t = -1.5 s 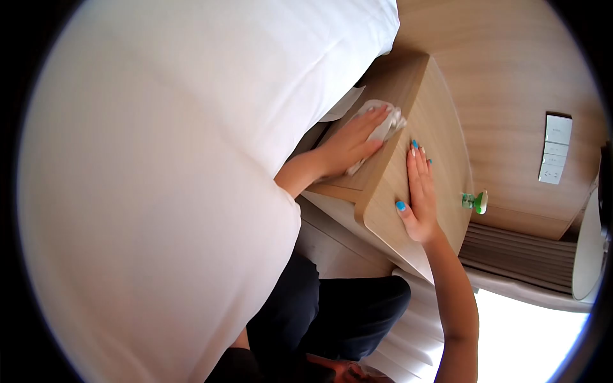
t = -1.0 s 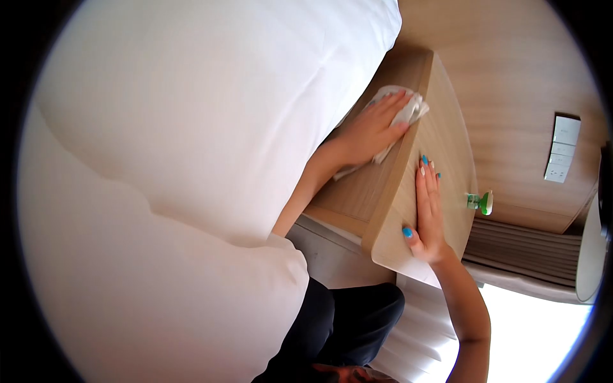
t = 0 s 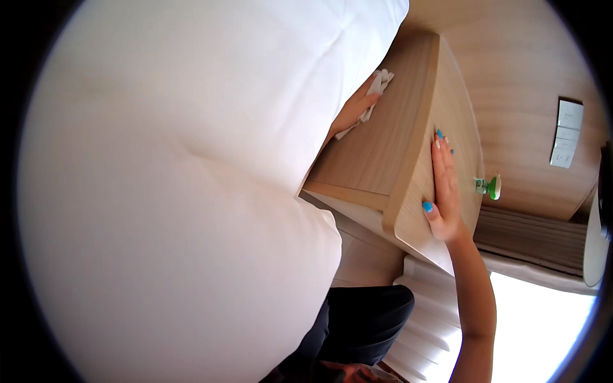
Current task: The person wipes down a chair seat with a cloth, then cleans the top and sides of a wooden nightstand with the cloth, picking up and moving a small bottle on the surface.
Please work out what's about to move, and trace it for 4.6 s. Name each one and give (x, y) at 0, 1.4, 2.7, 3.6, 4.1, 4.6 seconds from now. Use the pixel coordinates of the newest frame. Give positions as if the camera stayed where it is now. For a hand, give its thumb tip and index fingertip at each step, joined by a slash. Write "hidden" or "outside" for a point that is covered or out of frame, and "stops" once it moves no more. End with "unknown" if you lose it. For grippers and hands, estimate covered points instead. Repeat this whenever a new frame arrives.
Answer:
white cloth: (375, 92) (384, 86) (402, 307) (484, 297) (449, 279) (432, 261)
left hand: (377, 96)/(375, 73) (391, 92)/(388, 71) (388, 311)/(410, 282) (493, 292)/(494, 280) (459, 277)/(468, 268) (453, 270)/(462, 268)
right hand: (423, 200)/(435, 142) (424, 194)/(436, 140) (432, 198)/(446, 152) (493, 304)/(492, 288) (452, 287)/(450, 276) (433, 270)/(433, 258)

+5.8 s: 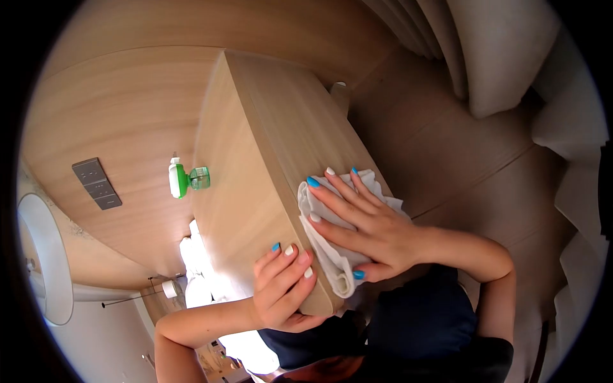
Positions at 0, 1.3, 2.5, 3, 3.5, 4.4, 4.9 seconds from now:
white cloth: (337, 228) (284, 138) (266, 84) (262, 80) (307, 86) (321, 154) (283, 75)
left hand: (330, 312)/(310, 268) (328, 307)/(315, 268) (333, 319)/(307, 256) (314, 268)/(269, 183) (308, 262)/(268, 183) (309, 270)/(267, 181) (307, 268)/(267, 180)
right hand: (348, 271)/(308, 223) (290, 159)/(283, 141) (255, 75)/(252, 56) (253, 75)/(253, 62) (295, 78)/(294, 68) (329, 184)/(302, 141) (279, 81)/(271, 61)

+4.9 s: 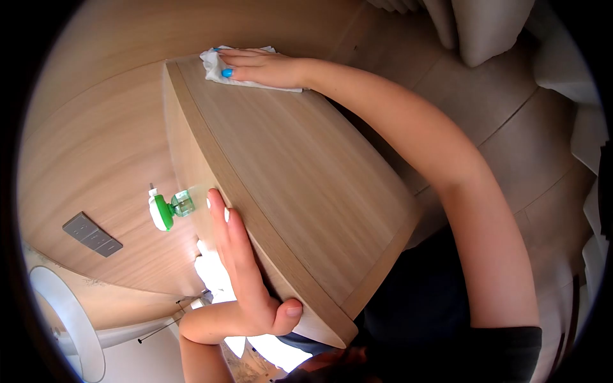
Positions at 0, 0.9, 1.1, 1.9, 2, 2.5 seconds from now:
white cloth: (235, 69) (380, 195) (370, 202) (354, 283) (369, 263) (405, 228)
left hand: (300, 301)/(226, 204) (300, 298)/(223, 201) (303, 294)/(225, 201) (299, 290)/(231, 228) (305, 292)/(233, 229) (302, 295)/(235, 236)
right hand: (229, 77)/(219, 57) (415, 248)/(364, 204) (405, 266)/(350, 214) (342, 285)/(337, 284) (346, 273)/(358, 249) (422, 229)/(410, 207)

